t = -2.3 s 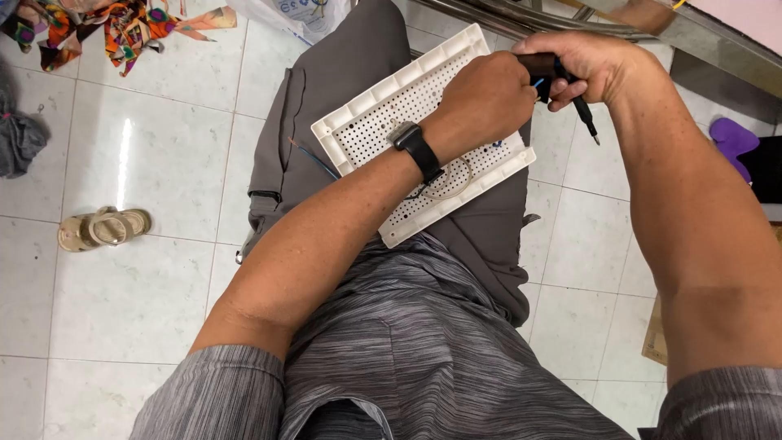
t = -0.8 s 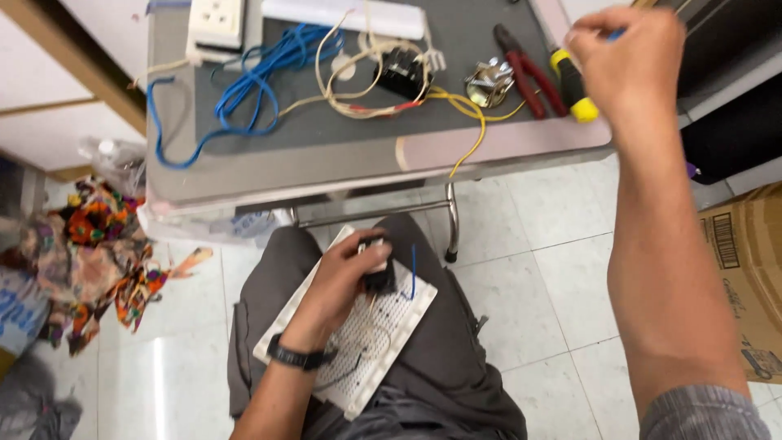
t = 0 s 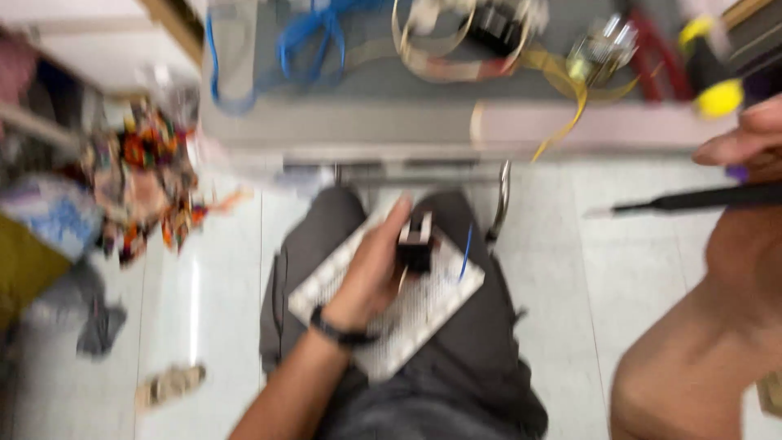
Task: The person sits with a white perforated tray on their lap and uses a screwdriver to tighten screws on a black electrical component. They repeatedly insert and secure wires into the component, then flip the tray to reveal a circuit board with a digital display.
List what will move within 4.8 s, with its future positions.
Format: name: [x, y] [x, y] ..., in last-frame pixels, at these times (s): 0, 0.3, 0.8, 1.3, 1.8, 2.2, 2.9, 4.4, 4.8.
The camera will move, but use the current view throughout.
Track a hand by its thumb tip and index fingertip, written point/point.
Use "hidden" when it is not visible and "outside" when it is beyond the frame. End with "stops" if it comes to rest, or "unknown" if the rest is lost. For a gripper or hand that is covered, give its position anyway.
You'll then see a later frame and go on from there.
black screwdriver with blue cap: [715, 198] [568, 291] [519, 353] [488, 360] [473, 348] [464, 357] [476, 331] [476, 280] [479, 257]
black circuit breaker: [415, 244] [423, 261] [425, 264] [423, 264] [426, 264] [421, 260] [425, 260] [421, 296] [421, 292]
left hand: [404, 200]/[429, 225] [417, 214]/[433, 236] [415, 225]/[434, 256] [413, 227]/[427, 257] [415, 227]/[425, 251] [411, 226]/[420, 254] [416, 226]/[423, 255] [441, 263]/[444, 271] [439, 262]/[445, 275]
right hand: outside/[753, 116] [670, 279]/[609, 254] [521, 360]/[536, 355] [478, 361]/[493, 359] [459, 344]/[463, 338] [450, 353]/[446, 348] [454, 329]/[458, 318] [484, 262]/[476, 226] [479, 229]/[484, 233]

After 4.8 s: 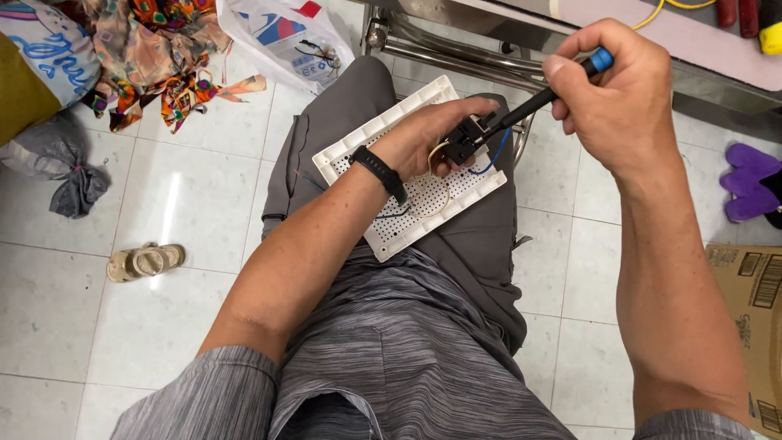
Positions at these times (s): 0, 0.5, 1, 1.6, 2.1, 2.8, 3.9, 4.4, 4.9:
black screwdriver with blue cap: [542, 99] [540, 100] [534, 96] [533, 90] [537, 90] [542, 218] [556, 183] [550, 163] [537, 167]
black circuit breaker: [464, 139] [466, 141] [466, 141] [465, 142] [467, 141] [470, 133] [555, 106] [538, 101] [528, 113]
short blue wire: [497, 154] [497, 154] [497, 154] [497, 154] [497, 154] [497, 154] hidden [509, 149] [510, 139]
left hand: [497, 101]/[491, 129] [493, 107]/[482, 140] [493, 109]/[481, 139] [484, 121]/[479, 141] [486, 120]/[478, 138] [493, 94]/[493, 116] [517, 158]/[478, 188] [500, 161]/[503, 155] [500, 146]/[504, 168]
right hand: [554, 64]/[558, 68] [547, 67]/[545, 54] [541, 79]/[545, 56] [541, 52]/[537, 50] [544, 74]/[540, 42] [537, 152]/[528, 139] [555, 103]/[563, 72] [559, 70]/[544, 97] [554, 87]/[517, 93]

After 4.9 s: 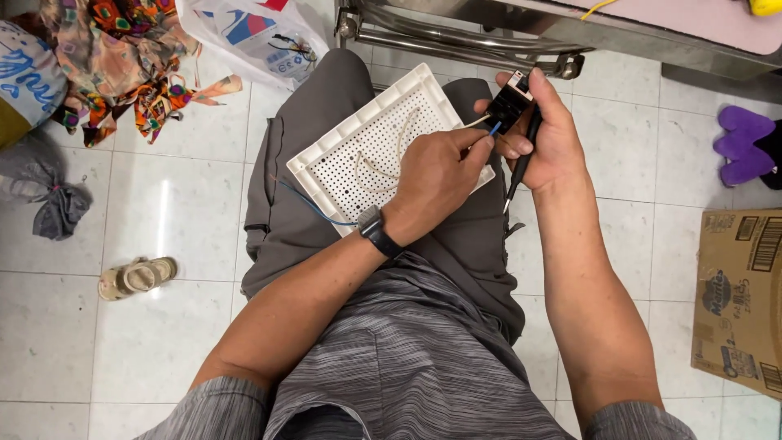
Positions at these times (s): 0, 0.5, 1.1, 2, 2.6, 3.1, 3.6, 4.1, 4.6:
black screwdriver with blue cap: [524, 156] [527, 160] [526, 165] [515, 174] [520, 181] [523, 178] [530, 183] [549, 191] [540, 203]
black circuit breaker: [511, 100] [510, 103] [512, 99] [516, 102] [518, 113] [523, 108] [537, 115] [555, 133] [551, 143]
white perforated tray: [390, 159] [390, 159] [390, 159] [390, 159] [390, 159] [390, 159] [400, 173] [426, 175] [444, 174]
short blue wire: [494, 130] [497, 134] [488, 129] [474, 162] [466, 181] [486, 145] [486, 162] [523, 192] [555, 179]
white wire: [470, 123] [470, 123] [470, 123] [470, 123] [470, 123] [470, 123] [470, 123] [505, 154] [544, 157]
left hand: [483, 139]/[489, 160] [487, 142]/[483, 165] [486, 139]/[480, 172] [483, 137]/[493, 167] [492, 151]/[477, 181] [487, 154]/[482, 178] [422, 136]/[385, 97] [429, 152]/[422, 144] [457, 177]/[445, 187]
right hand: [536, 71]/[498, 80] [534, 72]/[508, 79] [517, 82]/[518, 65] [516, 90]/[529, 70] [533, 104]/[526, 77] [538, 96]/[537, 73] [553, 106]/[556, 82] [578, 126]/[561, 101] [576, 130]/[556, 142]

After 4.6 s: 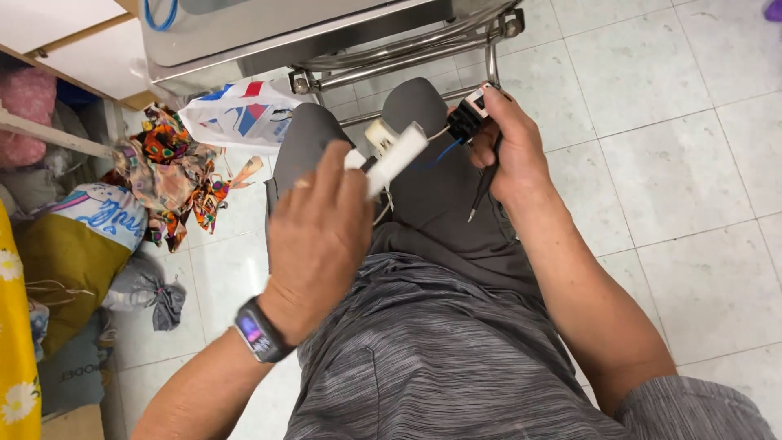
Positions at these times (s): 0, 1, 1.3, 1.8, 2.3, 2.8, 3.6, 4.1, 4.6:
black screwdriver with blue cap: [489, 170] [504, 178] [496, 170] [480, 157] [471, 166] [456, 169] [474, 143] [452, 145] [419, 150]
black circuit breaker: [473, 112] [487, 124] [490, 111] [460, 100] [447, 111] [430, 121] [425, 124] [411, 141] [404, 155]
white perforated tray: [373, 181] [359, 194] stops
short blue wire: [448, 150] [452, 176] [438, 158] [422, 154] [436, 146] [422, 154] hidden hidden hidden
white wire: [436, 134] [464, 149] [430, 144] [386, 146] stops
left hand: [361, 182]/[351, 195] [364, 180]/[374, 164] [333, 148]/[317, 147] [328, 132]/[310, 106] [430, 160]/[413, 174] [413, 168]/[402, 196] [433, 158]/[402, 114] [419, 171]/[396, 121] [425, 173]/[401, 125]
right hand: [487, 92]/[480, 109] [507, 99]/[489, 99] [507, 100]/[493, 81] [472, 79]/[461, 68] [460, 81]/[447, 94] [438, 84]/[431, 114] [438, 98]/[449, 80] [563, 57]/[560, 10] [390, 128]/[367, 129]

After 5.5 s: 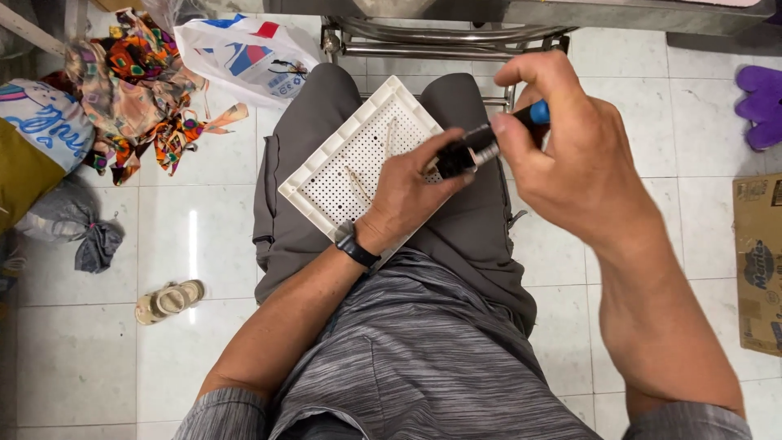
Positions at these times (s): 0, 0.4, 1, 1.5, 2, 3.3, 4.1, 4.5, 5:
black screwdriver with blue cap: [507, 123] [508, 114] [513, 111] [511, 105] [539, 203] [569, 196] [559, 185] [552, 186] [586, 187]
black circuit breaker: [467, 152] [471, 152] [471, 152] [472, 145] [474, 127] [603, 131] [551, 129] [542, 133] [581, 131]
white perforated tray: [375, 172] [375, 172] [375, 172] [375, 172] [375, 172] [375, 172] [380, 170] [399, 162] [370, 169]
short blue wire: hidden hidden hidden hidden hidden [464, 148] [477, 152] [482, 178] [479, 175]
white wire: [484, 141] [484, 141] [484, 141] [484, 141] [484, 141] [398, 196] [403, 102] [485, 132] [439, 167]
left hand: [470, 180]/[461, 129] [469, 178]/[462, 129] [473, 177]/[466, 128] [471, 175]/[461, 127] [483, 160]/[462, 107] [381, 188]/[359, 197] [367, 178]/[343, 164] [377, 194]/[354, 176] [362, 179]/[353, 107]
right hand: [503, 121]/[505, 83] [497, 112]/[513, 75] [488, 109]/[510, 49] [524, 82]/[522, 27] [553, 125]/[518, 120] [630, 124]/[576, 97] [589, 117]/[550, 103] [580, 124]/[545, 114] [627, 121]/[579, 105]

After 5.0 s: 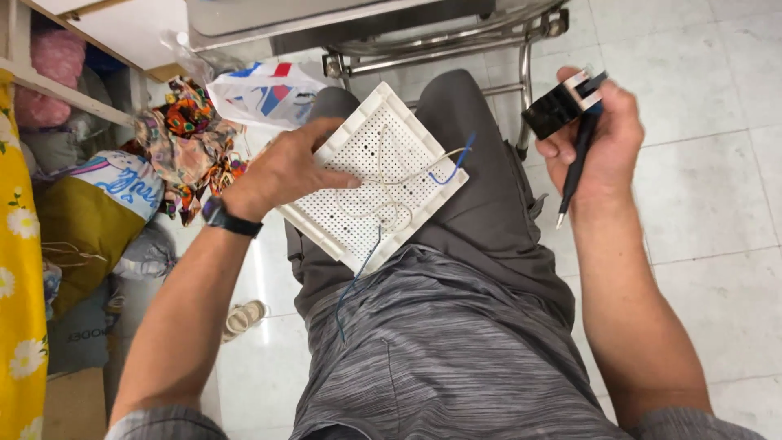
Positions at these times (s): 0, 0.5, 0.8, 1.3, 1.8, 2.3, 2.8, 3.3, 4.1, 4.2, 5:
black screwdriver with blue cap: [577, 160] [554, 159] [565, 157] [523, 166] [515, 176] [508, 173] [512, 160] [503, 161] [500, 161] [500, 161] [507, 164]
black circuit breaker: [561, 104] [535, 102] [547, 98] [496, 109] [491, 124] [480, 122] [481, 106] [473, 109] [467, 111] stops
short blue wire: [457, 167] [445, 151] [445, 151] [445, 151] [445, 151] hidden hidden hidden hidden hidden hidden
white wire: [430, 165] [451, 153] [445, 124] [455, 180] [450, 163] [446, 155] [443, 146] [443, 146] [442, 147] [443, 147] [438, 157]
left hand: [358, 189]/[345, 125] [444, 156]/[441, 130] [443, 132]/[438, 134] [452, 191]/[450, 184] [451, 169]/[456, 161] [446, 162]/[449, 152] [440, 154]/[442, 150] [437, 151]/[444, 145] [435, 152]/[444, 152] [435, 151]/[444, 157] [434, 166]/[442, 153]
right hand: [603, 85]/[555, 78] [571, 81]/[528, 79] [586, 75]/[540, 70] [525, 83]/[487, 83] [517, 98]/[472, 98] [502, 95]/[463, 93] [507, 82]/[466, 87] [496, 85]/[455, 91] [490, 87]/[452, 92] [492, 86]/[455, 90] [501, 103]/[483, 77]

